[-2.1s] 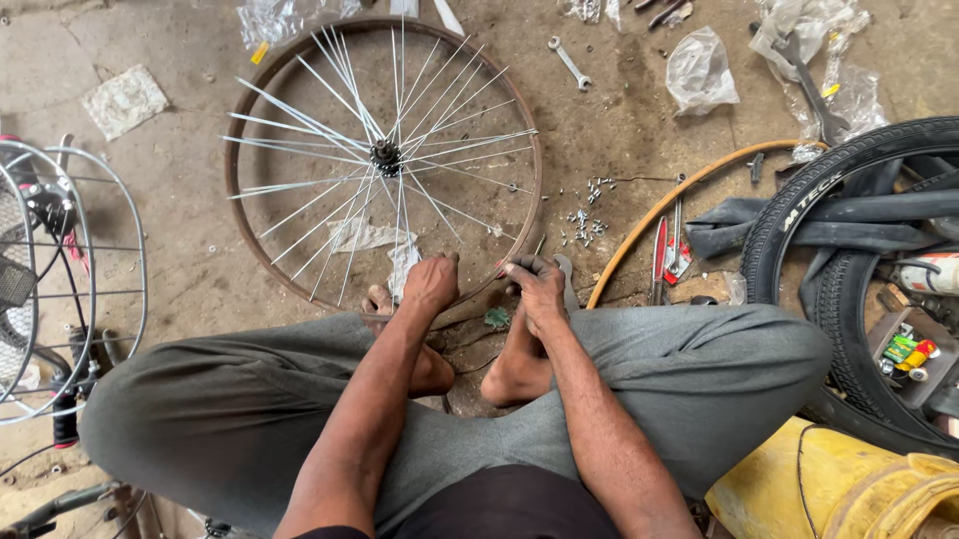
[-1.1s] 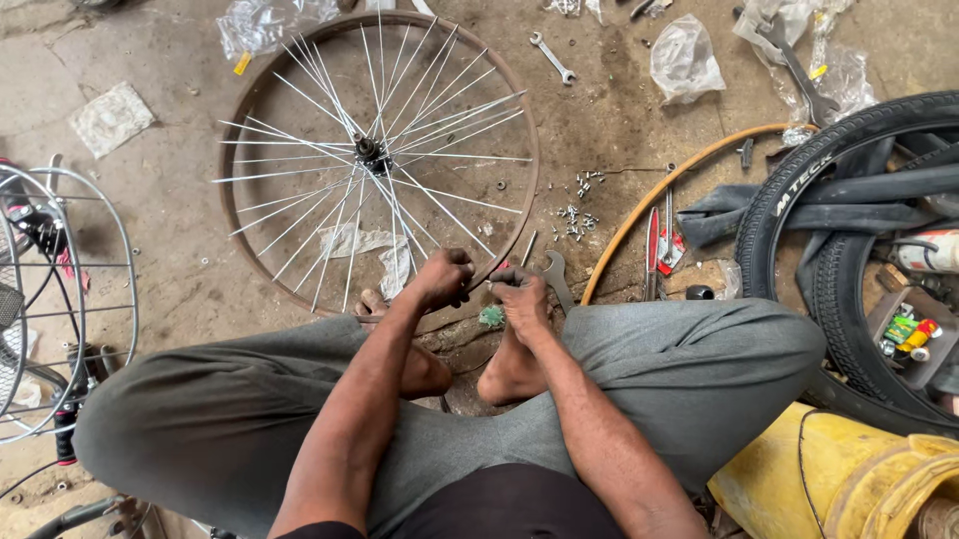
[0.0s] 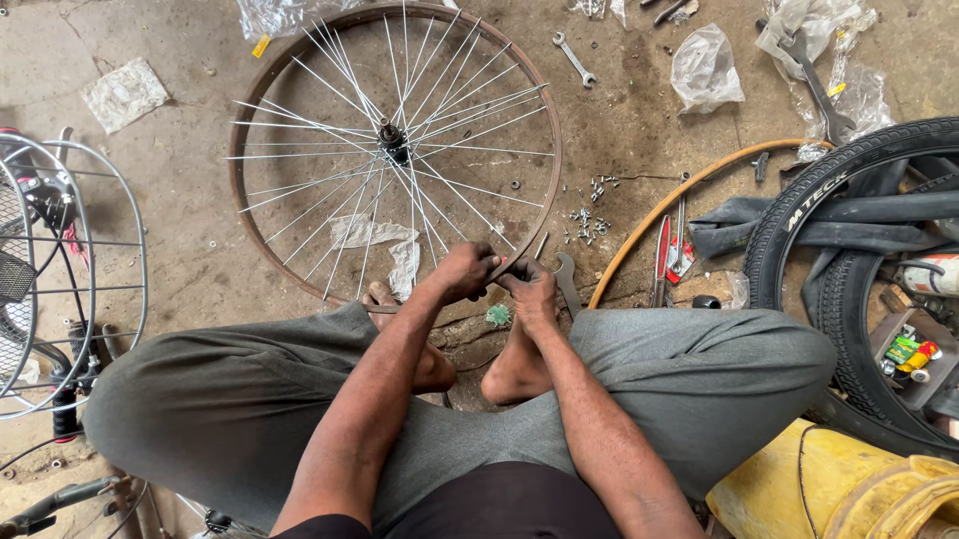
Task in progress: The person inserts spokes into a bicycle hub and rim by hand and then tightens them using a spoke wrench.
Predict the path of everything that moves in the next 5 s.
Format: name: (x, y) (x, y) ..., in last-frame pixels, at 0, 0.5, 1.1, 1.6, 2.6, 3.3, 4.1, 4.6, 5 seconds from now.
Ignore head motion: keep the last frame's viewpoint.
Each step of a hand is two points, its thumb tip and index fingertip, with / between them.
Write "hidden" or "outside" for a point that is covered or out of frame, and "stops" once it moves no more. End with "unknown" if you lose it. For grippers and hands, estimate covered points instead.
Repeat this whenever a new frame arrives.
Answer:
rusty bicycle wheel rim with hub and spokes: (396, 156) (399, 158) (401, 159) (398, 154) (385, 167) (370, 168) (364, 164) (363, 173) (361, 172)
left hand: (497, 257)/(495, 269) (493, 264)/(482, 271) (492, 262)/(485, 267) (490, 261)/(481, 275) (475, 274)/(467, 280) (423, 293)/(423, 296) (400, 190)/(399, 183) (409, 191)/(400, 191) (396, 188)/(401, 197)
right hand: (497, 273)/(501, 269) (494, 279)/(498, 268) (499, 281)/(498, 271) (495, 281)/(504, 264) (489, 288)/(489, 286) (472, 150)/(469, 148) (459, 153)/(453, 149) (473, 211)/(467, 195) (535, 132)/(536, 125)

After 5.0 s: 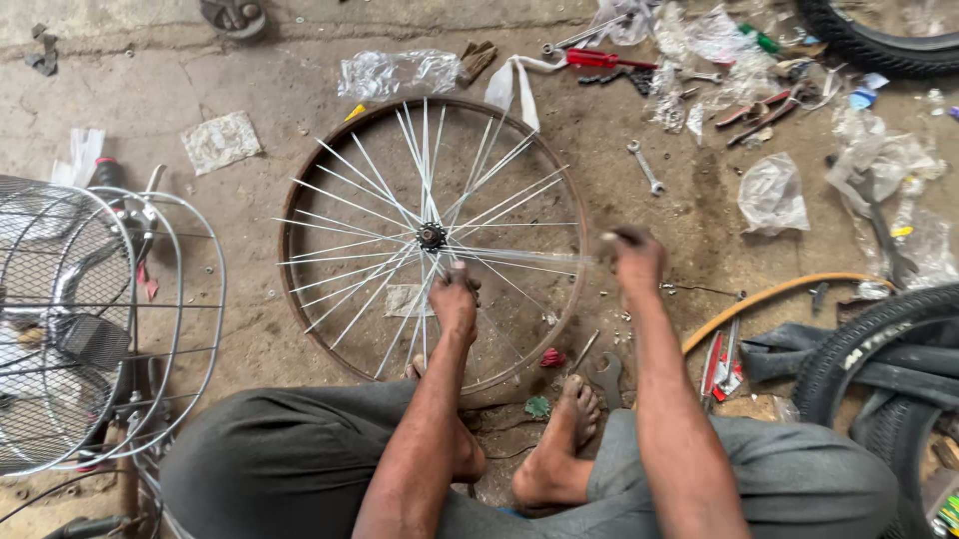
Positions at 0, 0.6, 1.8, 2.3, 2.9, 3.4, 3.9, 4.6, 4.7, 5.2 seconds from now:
left hand: (462, 266)/(466, 274) (500, 345)/(491, 335) (521, 336)/(512, 336) (525, 333)/(514, 336) (518, 331)/(513, 326) (515, 340)/(509, 348) (512, 338)/(504, 344) stops
right hand: (608, 237)/(609, 229) (575, 339)/(568, 328) (526, 354)/(529, 347) (525, 352)/(530, 345) (527, 349)/(530, 342) (521, 353)/(520, 349) stops

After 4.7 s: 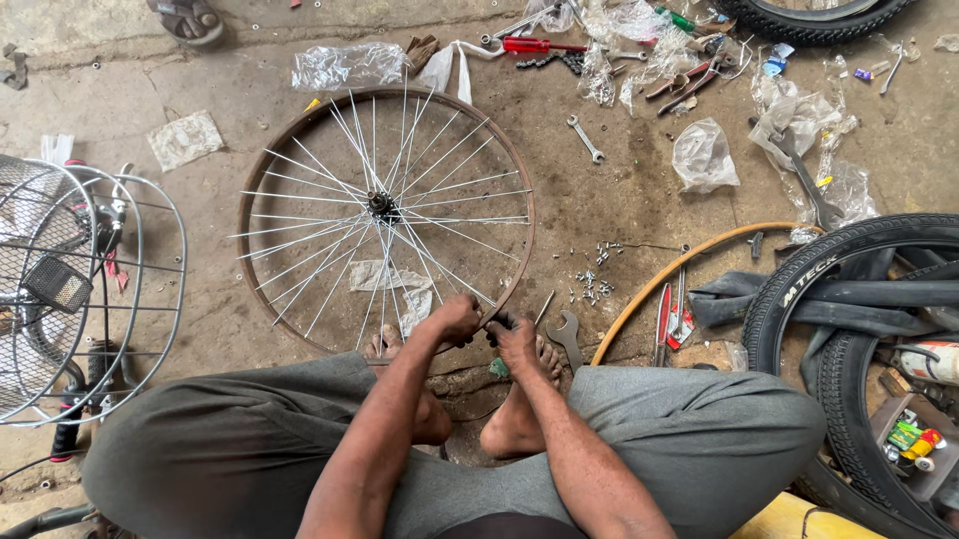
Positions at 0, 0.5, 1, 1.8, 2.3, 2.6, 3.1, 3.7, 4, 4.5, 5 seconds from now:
left hand: (475, 314)/(475, 321) (478, 314)/(470, 320) (477, 317)/(463, 331) (450, 333)/(448, 337) (444, 322)/(438, 312) (475, 312)/(472, 311) (471, 299)/(462, 306) (480, 293)/(475, 298) stops
right hand: (487, 325)/(487, 320) (483, 329)/(483, 324) (526, 310)/(522, 304) (519, 302)/(518, 298) (507, 308)/(506, 304) (499, 318)/(499, 313) (478, 323)/(476, 314) (482, 316)/(483, 309) (483, 318)/(483, 309) (487, 315)/(489, 310) (479, 316)/(482, 311)

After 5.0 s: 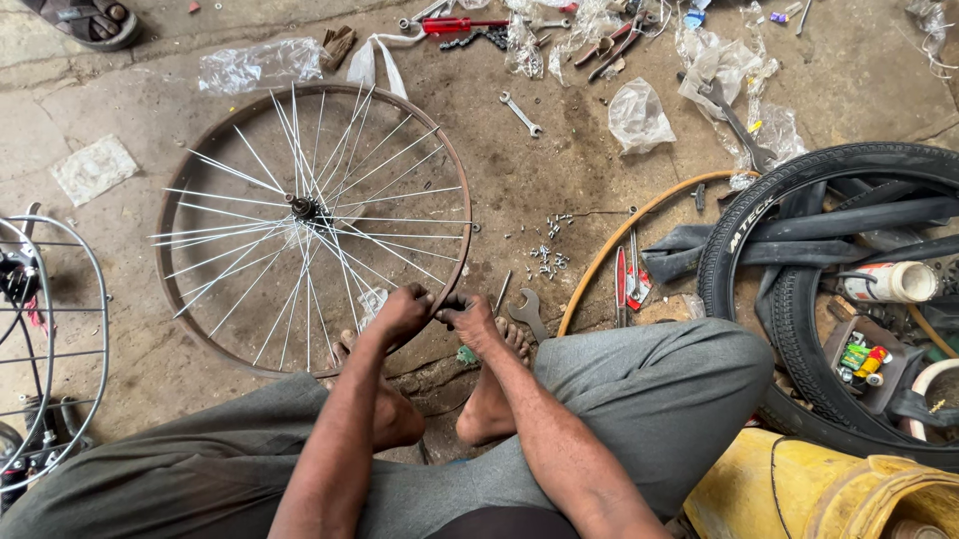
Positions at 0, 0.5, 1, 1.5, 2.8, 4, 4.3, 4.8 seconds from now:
rusty bicycle wheel rim with hub and spokes: (313, 229) (316, 234) (318, 235) (319, 237) (320, 239) (312, 250) (313, 245) (312, 238)
left hand: (432, 295)/(430, 302) (432, 301)/(419, 309) (431, 303)/(425, 310) (437, 297)/(429, 309) (436, 305)/(429, 311) (353, 268)/(356, 273) (342, 269)/(356, 275) (342, 265)/(351, 265)
right hand: (436, 314)/(439, 308) (443, 318)/(445, 308) (441, 314)/(443, 306) (445, 314)/(445, 309) (445, 319)/(445, 319) (385, 262)/(389, 280) (346, 243)/(346, 250) (319, 218)/(320, 214)

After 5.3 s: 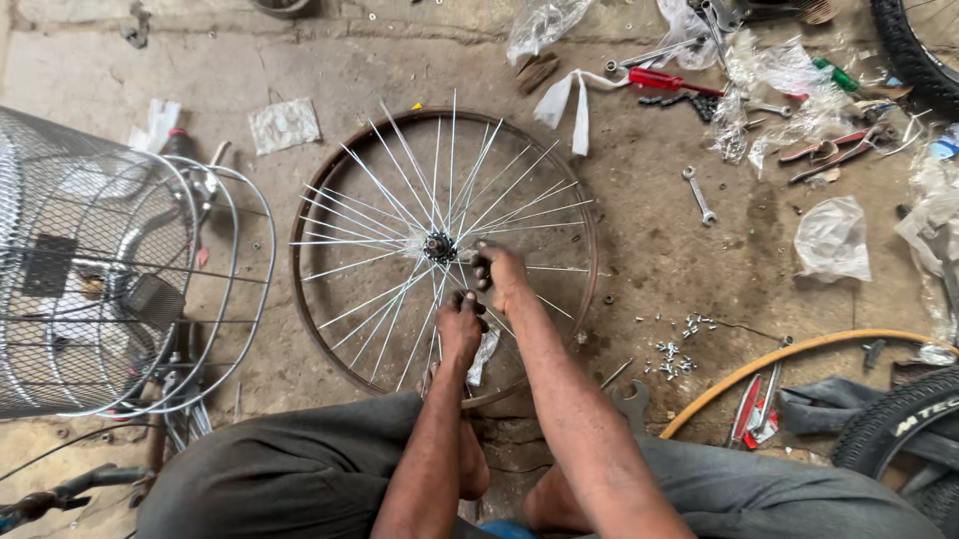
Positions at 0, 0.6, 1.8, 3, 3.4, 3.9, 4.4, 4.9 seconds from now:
left hand: (471, 292)/(476, 295) (471, 284)/(478, 290) (539, 348)/(532, 348) (556, 340)/(548, 351) (556, 344)/(547, 354) (556, 342)/(552, 356) (555, 338)/(542, 336) (554, 346)/(541, 360)
right hand: (481, 246)/(478, 247) (558, 297)/(553, 303) (565, 370)/(564, 360) (559, 364)/(560, 358) (558, 361)/(565, 353) (560, 361)/(560, 356) (556, 362)/(559, 354) (552, 364)/(551, 355)

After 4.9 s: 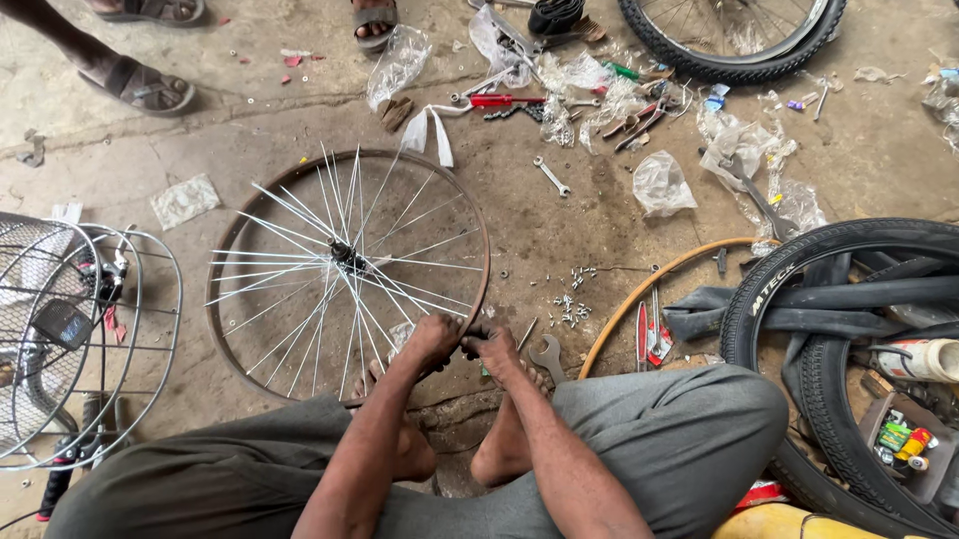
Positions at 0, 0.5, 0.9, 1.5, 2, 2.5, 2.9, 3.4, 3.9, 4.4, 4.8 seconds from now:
left hand: (459, 324)/(452, 341) (456, 326)/(456, 338) (459, 332)/(453, 344) (456, 335)/(453, 343) (449, 337)/(447, 349) (451, 341)/(443, 361) (453, 347)/(440, 367) (427, 336)/(423, 337) (434, 339)/(434, 343) (461, 331)/(453, 332) (457, 332)/(453, 341)
right hand: (463, 342)/(461, 335) (461, 339)/(463, 329) (462, 339)/(462, 330) (464, 339)/(463, 332) (483, 329)/(482, 328) (487, 318)/(485, 312) (492, 310)/(488, 306) (484, 323)/(483, 321) (478, 348)/(477, 344) (470, 338)/(467, 332) (468, 343)/(465, 340)

